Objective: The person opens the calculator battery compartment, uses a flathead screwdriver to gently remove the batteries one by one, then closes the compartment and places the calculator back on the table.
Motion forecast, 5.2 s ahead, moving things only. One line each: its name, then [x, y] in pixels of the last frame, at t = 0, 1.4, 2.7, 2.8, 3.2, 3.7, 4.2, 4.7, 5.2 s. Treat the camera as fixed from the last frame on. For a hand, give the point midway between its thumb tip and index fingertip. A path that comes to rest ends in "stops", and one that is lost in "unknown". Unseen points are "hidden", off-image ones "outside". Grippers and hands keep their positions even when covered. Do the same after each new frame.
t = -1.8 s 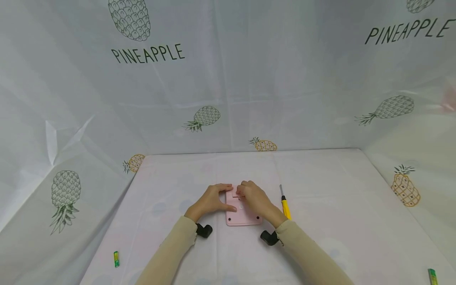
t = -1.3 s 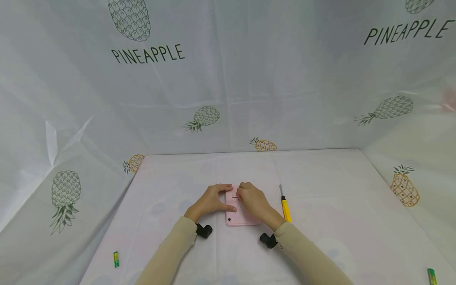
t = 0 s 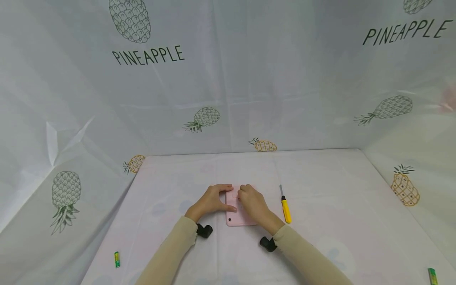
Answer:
right hand: [242, 200] [240, 201] [247, 197] [248, 197] [249, 197] [251, 199] [253, 200] [256, 206] [257, 215]

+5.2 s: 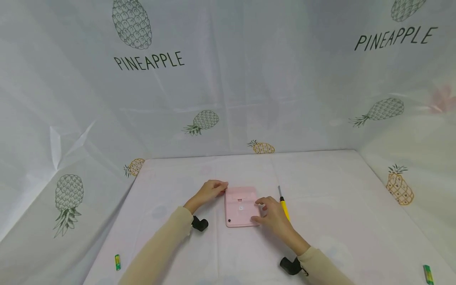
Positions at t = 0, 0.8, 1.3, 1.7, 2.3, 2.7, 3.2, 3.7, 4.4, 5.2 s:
left hand: [228, 187] [229, 190] [229, 191] [228, 192] [228, 191] [228, 190] [228, 189] [229, 188] [231, 184] [236, 181]
right hand: [256, 215] [257, 222] [256, 222] [256, 222] [255, 224] [254, 224] [254, 223] [253, 223] [256, 223] [259, 224]

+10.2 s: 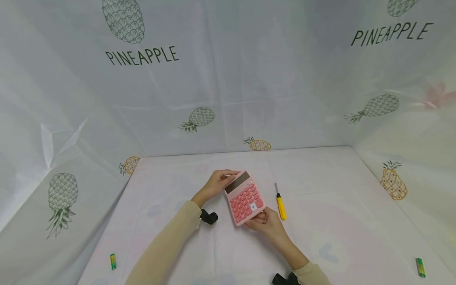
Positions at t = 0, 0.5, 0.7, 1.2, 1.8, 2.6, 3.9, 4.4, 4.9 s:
left hand: [239, 176] [239, 176] [239, 176] [238, 175] [240, 175] [241, 177] [241, 178] [239, 176] [229, 167]
right hand: [249, 218] [246, 216] [244, 217] [242, 217] [240, 219] [242, 222] [244, 224] [248, 221] [253, 209]

